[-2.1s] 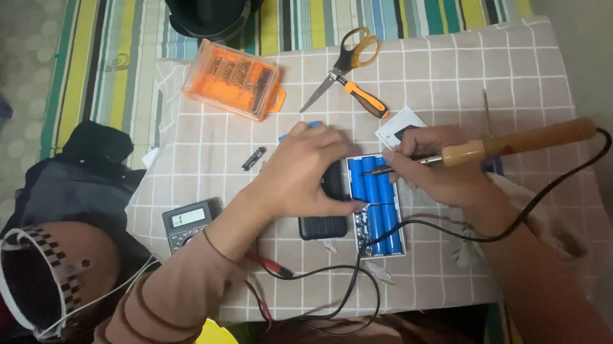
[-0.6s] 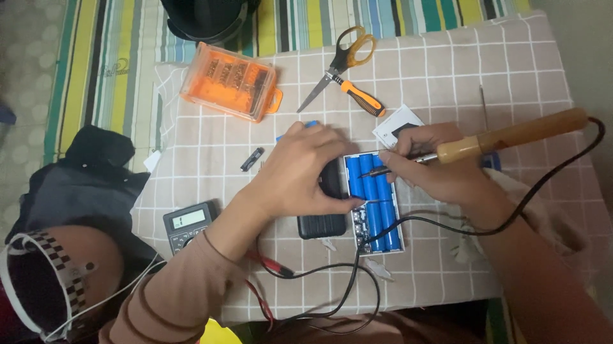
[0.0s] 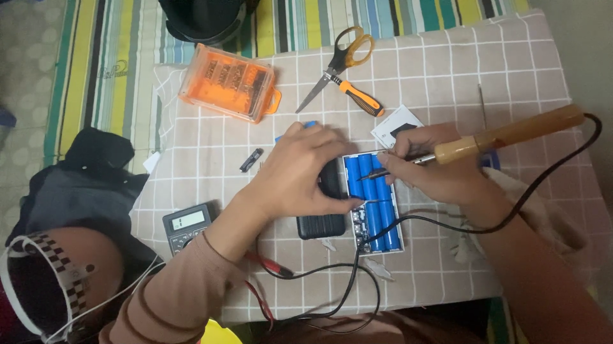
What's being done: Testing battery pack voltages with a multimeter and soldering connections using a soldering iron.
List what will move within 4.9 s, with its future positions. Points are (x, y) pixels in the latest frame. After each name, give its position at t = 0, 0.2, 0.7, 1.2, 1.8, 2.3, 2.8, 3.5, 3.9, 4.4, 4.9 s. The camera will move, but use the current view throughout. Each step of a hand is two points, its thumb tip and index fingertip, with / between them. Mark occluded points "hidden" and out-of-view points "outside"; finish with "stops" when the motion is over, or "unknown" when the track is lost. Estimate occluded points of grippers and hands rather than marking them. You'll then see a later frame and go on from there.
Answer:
left hand: (360, 206)/(358, 154) (361, 206)/(358, 154) (362, 210)/(358, 154) (363, 211)/(358, 155) (362, 212)/(357, 155) (361, 216)/(358, 154) (361, 220)/(359, 154) (362, 219)/(359, 155) (360, 208)/(358, 154) (359, 223)/(359, 153) (360, 221)/(359, 154)
right hand: (385, 153)/(397, 169) (385, 155)/(397, 169) (383, 156)/(397, 171) (381, 157)/(396, 174) (382, 159)/(398, 175) (381, 160)/(396, 175) (382, 161)/(397, 177) (380, 160)/(394, 177) (380, 163)/(395, 177) stops

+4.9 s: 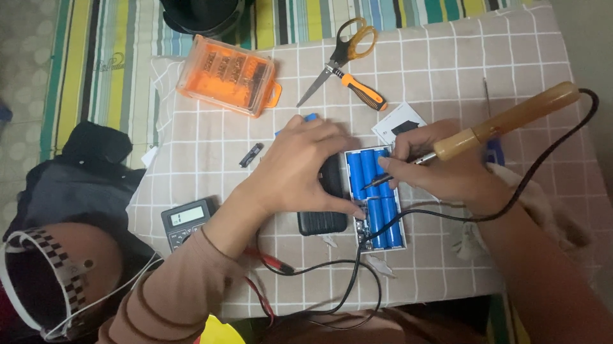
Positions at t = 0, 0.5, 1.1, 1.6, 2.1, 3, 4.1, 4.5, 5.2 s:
dark gray digital multimeter: (192, 232) (192, 232) (192, 232) (192, 232) (192, 232) (192, 232) (192, 232) (192, 232) (228, 223)
left hand: (362, 217)/(361, 149) (360, 163)/(361, 149) (356, 161)/(358, 151) (358, 170)/(358, 151) (357, 169)/(356, 150) (358, 168)/(357, 148) (361, 165)/(360, 148) (304, 94)/(307, 101) (247, 224)/(195, 181)

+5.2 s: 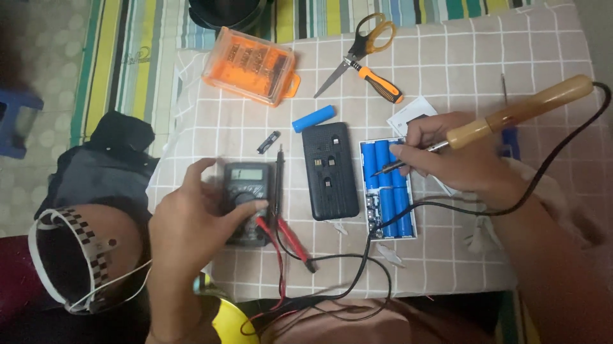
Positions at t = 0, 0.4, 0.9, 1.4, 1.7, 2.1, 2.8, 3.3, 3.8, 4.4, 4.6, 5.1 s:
wooden-handled soldering iron: (486, 126) (485, 126) (492, 123) (502, 129) (502, 127) (514, 121) (515, 119) (515, 116) (517, 113) (513, 114) stops
dark gray digital multimeter: (246, 204) (247, 171) stops
left hand: (264, 206)/(216, 164) (262, 156)/(219, 136) (390, 205)/(381, 137) (381, 195)/(380, 142) (382, 195)/(379, 144) (382, 194)/(379, 144) (383, 194)/(378, 145) (384, 194)/(379, 143) (388, 188)/(375, 138) stops
right hand: (390, 151)/(407, 165) (390, 150)/(408, 163) (395, 144)/(415, 163) (398, 130)/(411, 143) (398, 130)/(416, 146) (413, 118)/(426, 139) (415, 115)/(426, 137) (414, 117)/(424, 140) (415, 116)/(425, 136) (413, 120)/(427, 143) (413, 121)/(426, 143) (411, 127)/(426, 146)

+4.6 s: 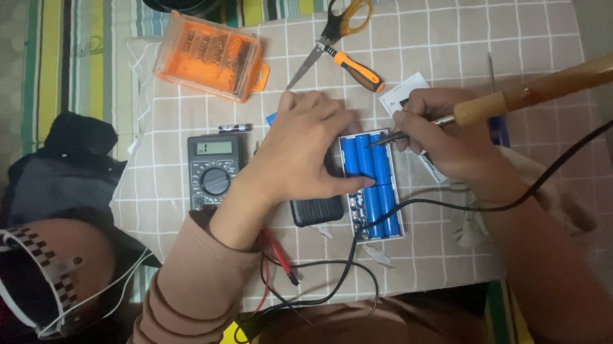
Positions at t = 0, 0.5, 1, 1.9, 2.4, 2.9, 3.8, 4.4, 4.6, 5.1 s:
wooden-handled soldering iron: (502, 103) (501, 101) (501, 101) (498, 96) (499, 95) (495, 94) (490, 96) stops
left hand: (369, 189)/(354, 134) (370, 188)/(353, 133) (369, 188)/(351, 137) (370, 187)/(355, 131) (371, 188)/(355, 132) (371, 180)/(353, 134) (364, 148)/(348, 136) stops
right hand: (395, 114)/(410, 137) (393, 120)/(410, 141) (393, 119)/(412, 142) (391, 123)/(412, 146) (390, 128)/(411, 146) (391, 128)/(409, 149) (390, 131)/(411, 151) (392, 134)/(415, 152) (391, 132)/(412, 151) (387, 136)/(412, 156)

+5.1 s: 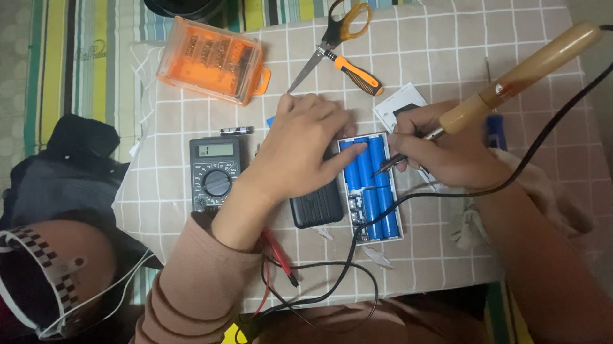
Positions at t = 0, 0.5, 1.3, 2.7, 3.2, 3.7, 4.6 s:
wooden-handled soldering iron: (483, 100) (479, 103) (509, 104) (515, 92) (512, 92) stops
right hand: (386, 139)/(410, 158) (383, 142)/(411, 160) (403, 107)/(413, 132) (411, 108)/(421, 133) (408, 111)/(421, 135) (409, 112)/(420, 136) (405, 117)/(422, 138)

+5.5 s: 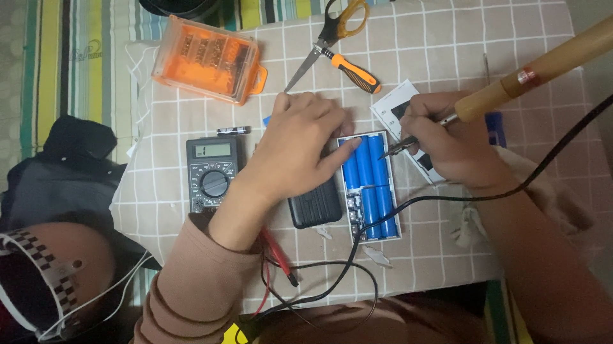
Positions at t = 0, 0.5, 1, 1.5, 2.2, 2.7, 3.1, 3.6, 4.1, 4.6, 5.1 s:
wooden-handled soldering iron: (502, 90) (502, 90) (500, 89) (498, 88) (494, 88) (493, 88) (494, 87) (489, 87) (486, 87) stops
right hand: (402, 118)/(419, 138) (402, 118)/(420, 139) (401, 120)/(418, 141) (401, 123)/(417, 141) (398, 125)/(411, 145) (399, 125)/(416, 145) (397, 125)/(420, 143) (396, 125)/(418, 144) (396, 131)/(414, 150) (399, 132)/(414, 149) (397, 134)/(421, 150)

